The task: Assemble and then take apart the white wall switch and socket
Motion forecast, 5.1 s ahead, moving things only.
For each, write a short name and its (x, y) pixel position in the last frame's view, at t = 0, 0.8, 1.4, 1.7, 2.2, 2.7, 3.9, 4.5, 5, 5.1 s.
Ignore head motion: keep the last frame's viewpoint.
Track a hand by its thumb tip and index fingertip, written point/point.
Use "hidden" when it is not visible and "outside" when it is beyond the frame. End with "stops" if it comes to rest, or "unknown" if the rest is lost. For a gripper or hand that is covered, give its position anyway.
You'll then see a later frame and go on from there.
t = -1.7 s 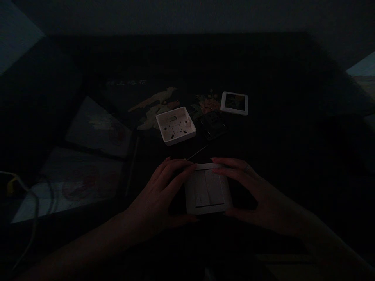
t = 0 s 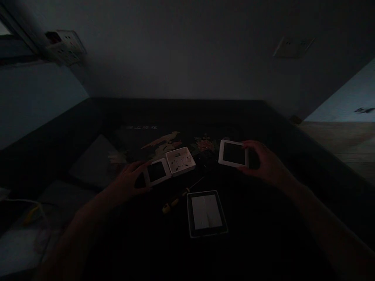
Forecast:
white square faceplate frame (switch): (234, 154) (216, 209) (209, 211) stops
left hand: (151, 182)/(151, 162) (208, 240)/(203, 180) (195, 234)/(203, 189) (195, 238)/(200, 190) (194, 238)/(197, 192) (198, 232)/(197, 192) (201, 225)/(198, 188) (199, 225)/(199, 187) (198, 233)/(200, 189) (200, 234)/(201, 189)
right hand: (237, 166)/(240, 149) (229, 242)/(224, 194) (224, 233)/(215, 202) (222, 230)/(213, 201) (221, 228)/(212, 201) (219, 228)/(212, 201) (216, 226)/(207, 188) (214, 230)/(206, 187) (214, 238)/(206, 189) (215, 237)/(206, 190)

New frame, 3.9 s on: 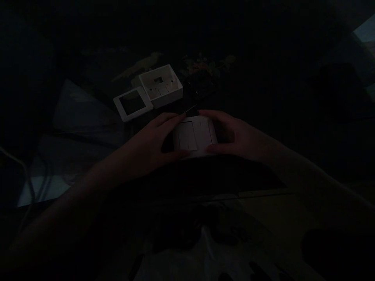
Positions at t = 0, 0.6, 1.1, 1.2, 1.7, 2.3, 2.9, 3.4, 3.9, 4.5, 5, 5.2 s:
white square faceplate frame (switch): (195, 137) (195, 137) (195, 137) (195, 137) (201, 139) (201, 138) (201, 139) (202, 141) (195, 122) (204, 129) (202, 120) (197, 116)
white double rocker switch with back box: (195, 137) (195, 137) (195, 137) (195, 138) (201, 139) (201, 138) (201, 140) (202, 142) (196, 126) (204, 127) (202, 124) (197, 119)
yellow and black screwdriver: (185, 112) (185, 112) (185, 112) (185, 112) (185, 112) (185, 112) (164, 114) (157, 106) stops
left hand: (188, 150)/(185, 116) (186, 151)/(186, 114) (186, 158)/(187, 116) (188, 158)/(188, 116) (194, 158)/(190, 119) (195, 157)/(193, 118) (194, 159)/(192, 119) (195, 169)/(191, 113) (175, 119)/(181, 91) (180, 135)/(187, 104) (180, 122)/(175, 94) (179, 116)/(173, 92)
right hand: (205, 150)/(196, 113) (202, 153)/(195, 113) (202, 159)/(194, 114) (203, 158)/(195, 114) (207, 151)/(200, 114) (206, 153)/(198, 116) (205, 154)/(197, 116) (212, 167)/(200, 115) (216, 153)/(215, 100) (224, 122)/(212, 109) (225, 107)/(214, 94) (214, 138)/(212, 93)

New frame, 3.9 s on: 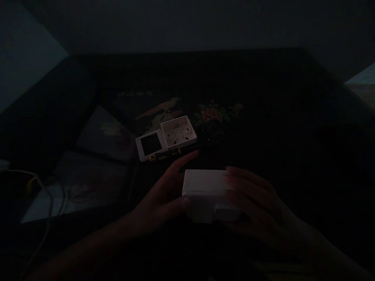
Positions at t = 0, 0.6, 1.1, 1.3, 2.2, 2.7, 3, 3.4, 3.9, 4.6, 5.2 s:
white square faceplate frame (switch): (210, 194) (219, 205) (217, 184) (211, 177) (209, 184) (214, 184) (212, 187) (212, 188) (211, 198) (214, 190) (277, 117)
white double rocker switch with back box: (210, 194) (218, 197) (216, 184) (210, 177) (209, 182) (213, 184) (211, 187) (212, 188) (211, 196) (213, 189) (274, 121)
left hand: (195, 204)/(198, 156) (196, 212)/(203, 174) (195, 188)/(191, 150) (195, 182)/(189, 149) (209, 205)/(189, 155) (205, 208)/(192, 158) (192, 178)/(190, 163) (191, 178)/(192, 165) (190, 178)/(196, 172) (195, 183)/(190, 160) (199, 183)/(201, 181)
right hand: (227, 215)/(231, 196) (237, 205)/(225, 179) (237, 178)/(226, 156) (226, 206)/(224, 151) (216, 209)/(221, 154) (221, 208)/(223, 158) (229, 179)/(220, 163) (228, 180)/(221, 158) (229, 179)/(220, 174) (207, 212)/(218, 153) (273, 122)/(278, 107)

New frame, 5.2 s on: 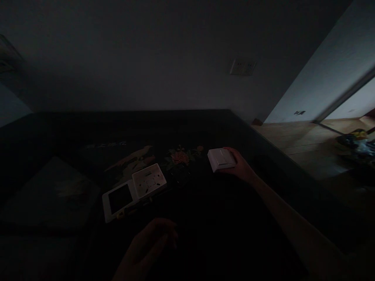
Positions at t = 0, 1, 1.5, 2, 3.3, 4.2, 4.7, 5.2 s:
white open mounting box: (149, 181) (149, 181) (148, 183) (148, 175) (177, 222) (177, 230) stops
left hand: (168, 230)/(172, 227) (148, 212)/(155, 211) unknown
right hand: (221, 160)/(222, 149) (229, 152)/(231, 140) (156, 170)/(155, 164) (158, 173)/(155, 156) (197, 221)/(190, 199) (188, 167)/(186, 162) (185, 166)/(183, 162) (189, 164)/(182, 162)

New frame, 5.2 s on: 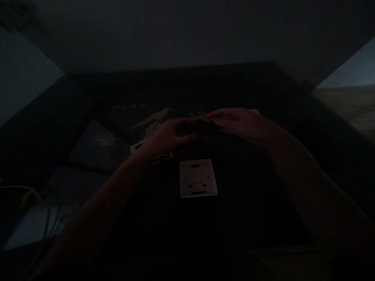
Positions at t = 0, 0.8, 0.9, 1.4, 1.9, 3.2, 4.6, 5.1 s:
black and white socket module: (199, 126) (201, 167) (201, 167) (199, 167) (192, 200) (198, 172) (198, 177) (199, 177)
left hand: (196, 136)/(195, 123) (185, 167)/(186, 159) (184, 166)/(186, 159) (184, 164)/(187, 157) (183, 165)/(189, 164) (183, 165)/(184, 153) (198, 197)/(194, 157) (196, 196)/(198, 159)
right hand: (212, 121)/(204, 119) (211, 160)/(205, 153) (214, 157)/(205, 150) (215, 158)/(207, 148) (199, 193)/(189, 167) (211, 165)/(207, 153) (206, 197)/(195, 163) (206, 193)/(196, 160)

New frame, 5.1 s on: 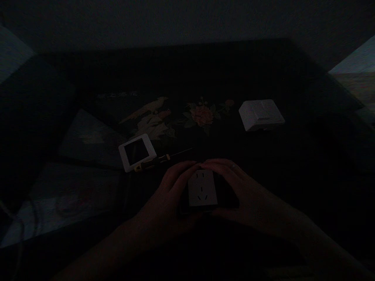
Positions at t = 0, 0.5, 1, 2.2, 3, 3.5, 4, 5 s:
left hand: (198, 208)/(201, 166) (198, 210)/(196, 164) (197, 211)/(199, 167) (199, 215)/(199, 168) (201, 216)/(198, 167) (179, 168)/(191, 164) (178, 166)/(190, 164) (182, 172)/(192, 166)
right hand: (211, 206)/(199, 166) (210, 208)/(200, 172) (213, 212)/(202, 173) (220, 203)/(210, 170) (219, 201)/(208, 166) (204, 132)/(204, 126) unknown

